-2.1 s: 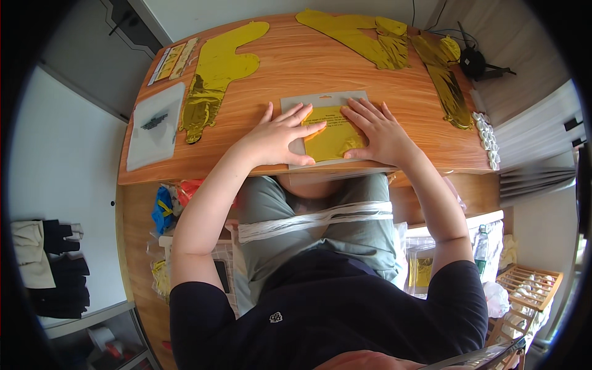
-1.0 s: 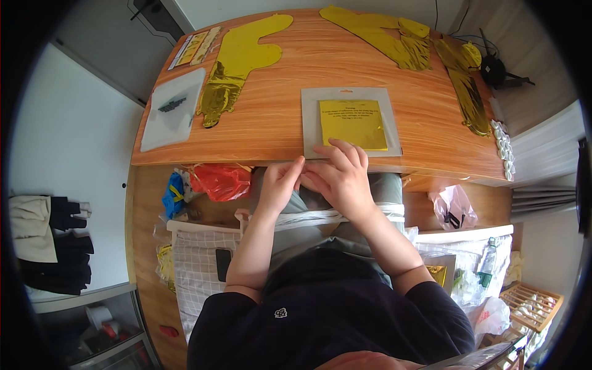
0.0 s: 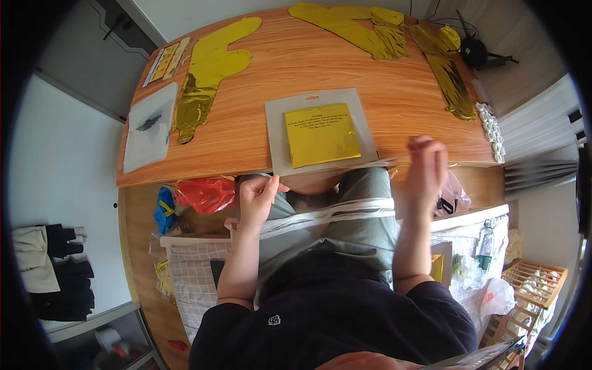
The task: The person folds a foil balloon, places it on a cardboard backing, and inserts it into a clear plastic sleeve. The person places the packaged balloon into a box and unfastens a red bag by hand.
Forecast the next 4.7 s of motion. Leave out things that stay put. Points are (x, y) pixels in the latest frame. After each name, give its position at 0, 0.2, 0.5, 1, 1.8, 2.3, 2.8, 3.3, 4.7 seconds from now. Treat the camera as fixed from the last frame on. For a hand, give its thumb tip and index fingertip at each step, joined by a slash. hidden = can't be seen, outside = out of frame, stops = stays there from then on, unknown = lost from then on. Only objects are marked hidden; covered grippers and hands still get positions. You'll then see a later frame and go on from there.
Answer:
gold foil balloon in clear sleeve with cardboard backing: (320, 133) (320, 135) (320, 135) (322, 135) (322, 141) (319, 142) (317, 145) (315, 147) (281, 173)
thin clear adhesive backing strip: (356, 166) (440, 178) hidden hidden hidden hidden hidden hidden (328, 219)
left hand: (277, 175)/(283, 191) (277, 178)/(282, 195) (249, 179)/(270, 182) (289, 185)/(284, 162) (285, 180)/(286, 173) (274, 180)/(274, 171) (267, 176)/(264, 163) (264, 177)/(261, 163) (231, 206)/(242, 173)
right hand: (423, 145)/(419, 146) (485, 163)/(486, 171) (449, 182)/(464, 161) (370, 170)/(369, 157) (371, 172)/(377, 174) (366, 177)/(376, 183) (365, 178)/(371, 177) (370, 174)/(369, 179) (344, 204)/(345, 203)

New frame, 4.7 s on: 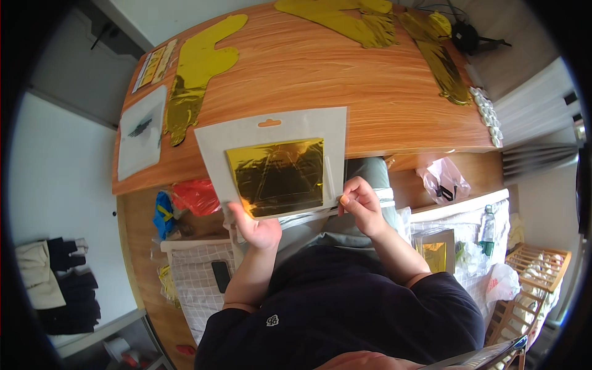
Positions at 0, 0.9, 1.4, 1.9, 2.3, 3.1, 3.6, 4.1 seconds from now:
gold foil balloon in clear sleeve with cardboard backing: (276, 169) (486, 241) (468, 250) (464, 256) (432, 260) (431, 258) (432, 258) (426, 251)
left hand: (226, 205)/(236, 172) (336, 202)/(343, 204) unknown
right hand: (341, 197)/(343, 195) (487, 249)/(487, 251) (477, 240)/(478, 237) (473, 248)/(475, 249) (448, 249)/(447, 250) (441, 245)/(437, 245) (452, 236)/(451, 242) (419, 261)/(432, 254)

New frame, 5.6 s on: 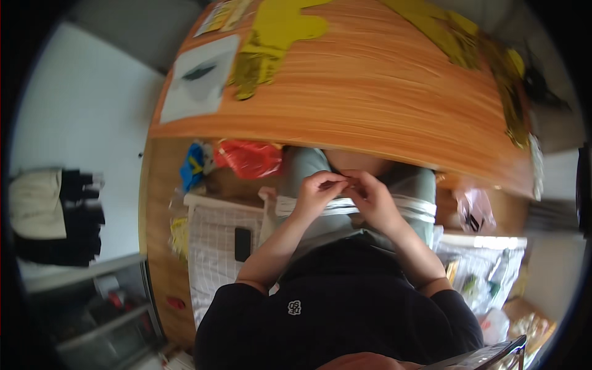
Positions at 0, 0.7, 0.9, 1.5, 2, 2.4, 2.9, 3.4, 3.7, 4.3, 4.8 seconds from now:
red plastic bag: (249, 157) (249, 157) (249, 157) (233, 155) (234, 156) (238, 157) stops
left hand: (343, 183)/(344, 179) (274, 169)/(286, 164) (261, 172)/(274, 165) (236, 148)/(255, 153) (221, 160)/(245, 156) (244, 174)/(240, 175) (261, 185)/(261, 184) (257, 181)/(257, 179) (253, 178)/(253, 179) (266, 182)/(252, 170) (274, 175)/(259, 169)
right hand: (346, 192)/(344, 171) (288, 170)/(282, 163) (278, 168)/(273, 162) (254, 165)/(246, 153) (250, 159)/(246, 156) (257, 163)/(247, 150) (258, 172)/(254, 167) (253, 166)/(247, 161) (265, 165)/(256, 155) (260, 165)/(254, 159) (268, 172)/(263, 159)

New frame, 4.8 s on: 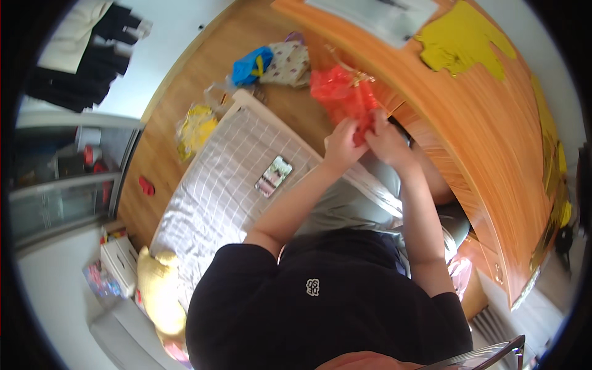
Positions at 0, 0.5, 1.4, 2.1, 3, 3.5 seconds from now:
red plastic bag: (344, 97) (344, 101) (347, 102) (364, 111) stops
clear plastic bag with green contents: hidden hidden hidden hidden (424, 327) (451, 314)
left hand: (368, 139)/(361, 123) (368, 136)/(362, 126) (368, 135)/(366, 125) (384, 162)/(377, 153) (456, 239)/(470, 242) (443, 298)/(474, 274)
right hand: (367, 132)/(368, 117) (368, 138)/(371, 109) (381, 134)/(380, 113) (439, 201)/(436, 197) (423, 323)/(419, 328) (441, 317)/(458, 311)

